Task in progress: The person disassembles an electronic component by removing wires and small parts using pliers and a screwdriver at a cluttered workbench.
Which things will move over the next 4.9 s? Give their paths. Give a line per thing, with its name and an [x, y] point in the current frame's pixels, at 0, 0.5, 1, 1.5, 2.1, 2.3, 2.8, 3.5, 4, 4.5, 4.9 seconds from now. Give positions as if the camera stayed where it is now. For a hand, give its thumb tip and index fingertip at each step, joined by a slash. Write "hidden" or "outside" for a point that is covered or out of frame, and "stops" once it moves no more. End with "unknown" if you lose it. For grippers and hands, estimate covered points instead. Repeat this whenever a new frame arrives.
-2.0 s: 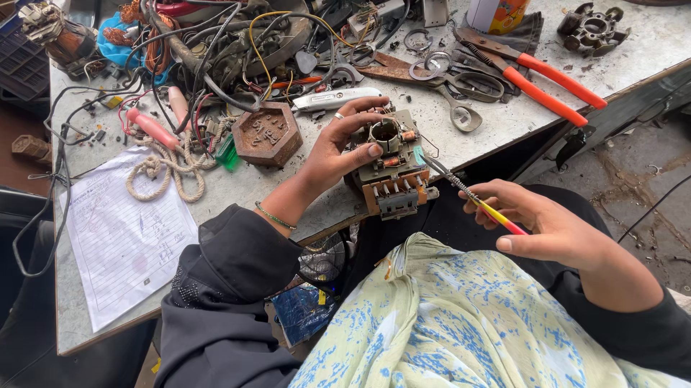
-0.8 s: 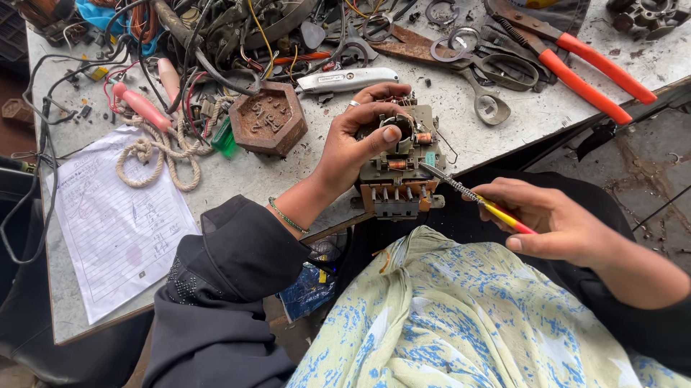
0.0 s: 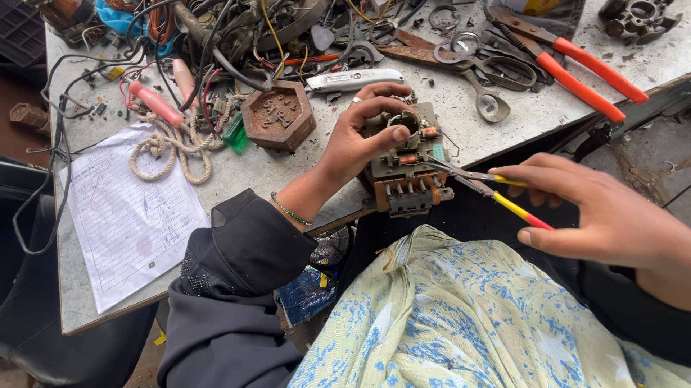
electric motor assembly with brown circuit board: [406, 160] [409, 159] [408, 154] [408, 154] [408, 158] [408, 159] [405, 162] [401, 172] stops
pliers with yellow and red handles: [488, 185] [497, 187] [488, 179] [499, 179] [503, 169] [502, 157] [488, 120] [485, 149] [523, 170] [489, 162] [485, 137]
left hand: [407, 135]/[413, 117] [411, 141]/[423, 108] [411, 141]/[423, 109] [410, 141]/[422, 108] [412, 149]/[424, 115] [412, 153]/[425, 115] [415, 150]/[427, 113] [412, 162]/[429, 124] [413, 163]/[430, 127] [414, 161]/[431, 126] [418, 167]/[434, 130]
right hand: [520, 241]/[504, 175] [540, 237]/[515, 160] [523, 225]/[498, 159] [540, 224]/[516, 152] [571, 210]/[508, 133] [579, 179]/[509, 121] [542, 82]/[477, 96] [524, 152]/[467, 131] [560, 177]/[515, 142] [541, 169]/[489, 134] [538, 134]/[468, 123]

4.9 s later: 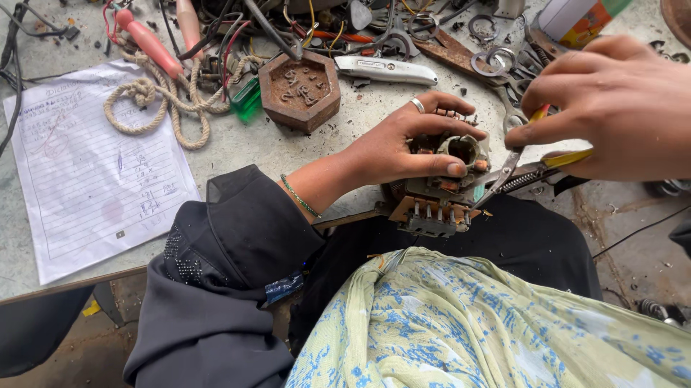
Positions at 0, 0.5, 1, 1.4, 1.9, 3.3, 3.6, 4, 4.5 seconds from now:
electric motor assembly with brown circuit board: [443, 180] [442, 177] [449, 175] [450, 174] [450, 172] [454, 163] stops
pliers with yellow and red handles: [527, 156] [499, 213] [552, 172] [559, 168] [549, 160] [527, 110] stops
left hand: [462, 175]/[482, 140] [457, 170]/[477, 134] [463, 165]/[482, 132] [462, 164]/[477, 134] [461, 163]/[479, 132] [462, 153]/[470, 119] stops
right hand: [573, 163]/[506, 138] [525, 230]/[495, 202] [561, 192]/[540, 149] [581, 159]/[558, 139] [576, 154]/[547, 136] [480, 187]/[483, 164] [482, 183]/[488, 169] [472, 183]/[476, 168] [492, 171]/[499, 162]

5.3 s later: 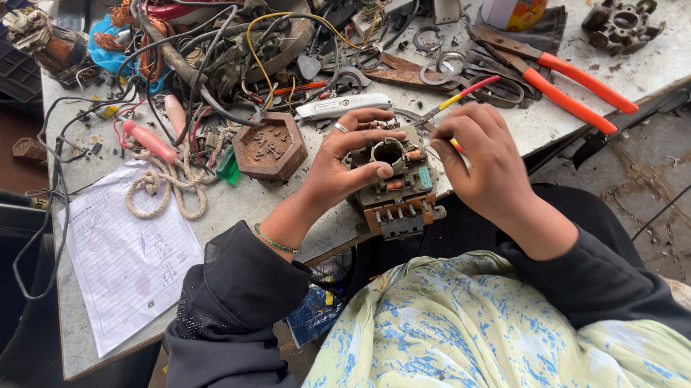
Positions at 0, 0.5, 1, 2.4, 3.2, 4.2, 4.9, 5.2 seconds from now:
pliers with yellow and red handles: [441, 119] [441, 119] [441, 119] [480, 198] [486, 194] [484, 187] [487, 168] [477, 161]
right hand: [435, 146]/[441, 140] [482, 133]/[478, 114] [461, 154]/[447, 93] [519, 237]/[495, 172] [555, 232]/[501, 157] [546, 216]/[489, 154] [572, 185]/[481, 133] [570, 158]/[471, 135]

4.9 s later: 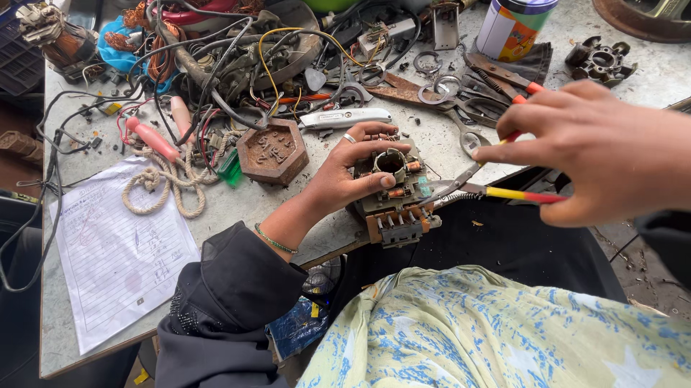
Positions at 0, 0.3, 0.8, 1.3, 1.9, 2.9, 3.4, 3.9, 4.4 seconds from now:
pliers with yellow and red handles: [482, 177] [476, 171] [478, 177] [463, 164] [468, 151] [479, 190] [492, 185] [477, 183] [476, 176]
left hand: [393, 183]/[405, 151] [394, 186]/[407, 152] [393, 189]/[406, 154] [394, 187]/[405, 152] [392, 184]/[404, 151] [397, 186]/[410, 151] [404, 176]/[405, 141] [404, 173]/[404, 140] [401, 168]/[400, 135]
right hand: [554, 202]/[474, 151] [553, 175]/[465, 152] [570, 188]/[472, 149] [540, 159]/[453, 146] [524, 146]/[458, 144] [472, 215]/[451, 188] [506, 199]/[496, 160] [495, 182]/[481, 160] [490, 193]/[479, 163]

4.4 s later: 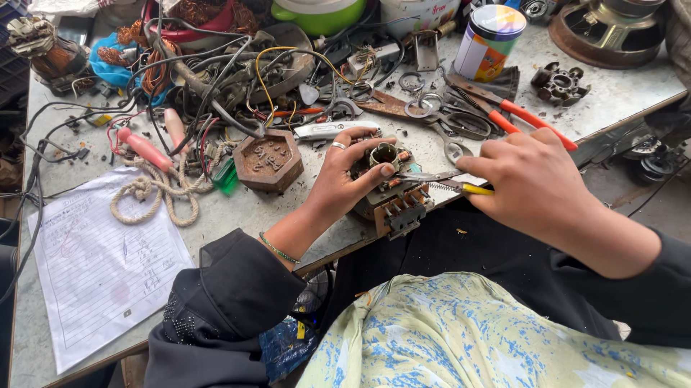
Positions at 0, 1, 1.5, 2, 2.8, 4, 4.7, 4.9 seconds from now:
pliers with yellow and red handles: [460, 180] [448, 187] [443, 188] [462, 188] [422, 134] [425, 142] stops
left hand: [393, 172]/[390, 143] [392, 164]/[389, 140] [386, 162]/[384, 138] [375, 154]/[386, 139] [389, 177]/[395, 147] [390, 173]/[389, 147] [402, 191]/[391, 147] [397, 186]/[385, 144]
right hand: [473, 195]/[462, 168] [474, 190]/[481, 162] [457, 206]/[467, 189] [460, 206]/[470, 188] [413, 141]/[422, 116] [415, 237]/[407, 148] [419, 224]/[430, 178] [422, 219]/[432, 177]

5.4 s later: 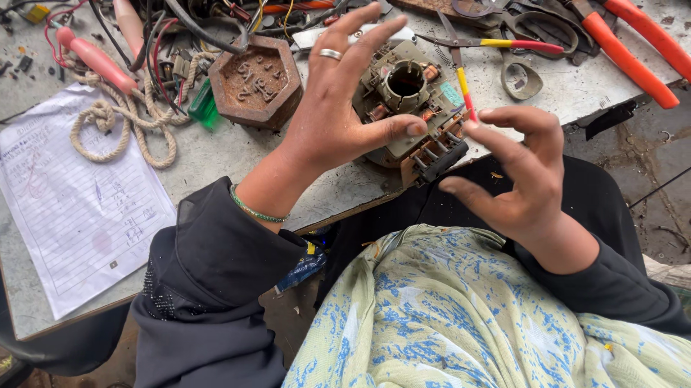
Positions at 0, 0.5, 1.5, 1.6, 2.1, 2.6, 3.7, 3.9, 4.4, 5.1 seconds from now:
electric motor assembly with brown circuit board: [413, 115] [418, 114] [415, 126] [414, 126] [413, 97] [421, 72] [445, 100] [454, 109] [452, 109] [432, 82]
left hand: [424, 138]/[396, 33] [425, 134]/[412, 46] [427, 122]/[408, 61] [425, 117]/[406, 59] [351, 34]/[386, 35] [349, 22]/[382, 42] [426, 150]/[432, 16] [431, 151]/[438, 26] [435, 154]/[436, 29] [417, 130]/outside
right hand: [439, 184]/[467, 132] [424, 176]/[448, 142] [469, 160]/[489, 116] [462, 168]/[475, 123] [456, 149]/[489, 98] [478, 90]/[493, 36] [504, 76]/[506, 11] [525, 120]/[549, 20] [492, 152]/[516, 64] [497, 135]/[529, 57]

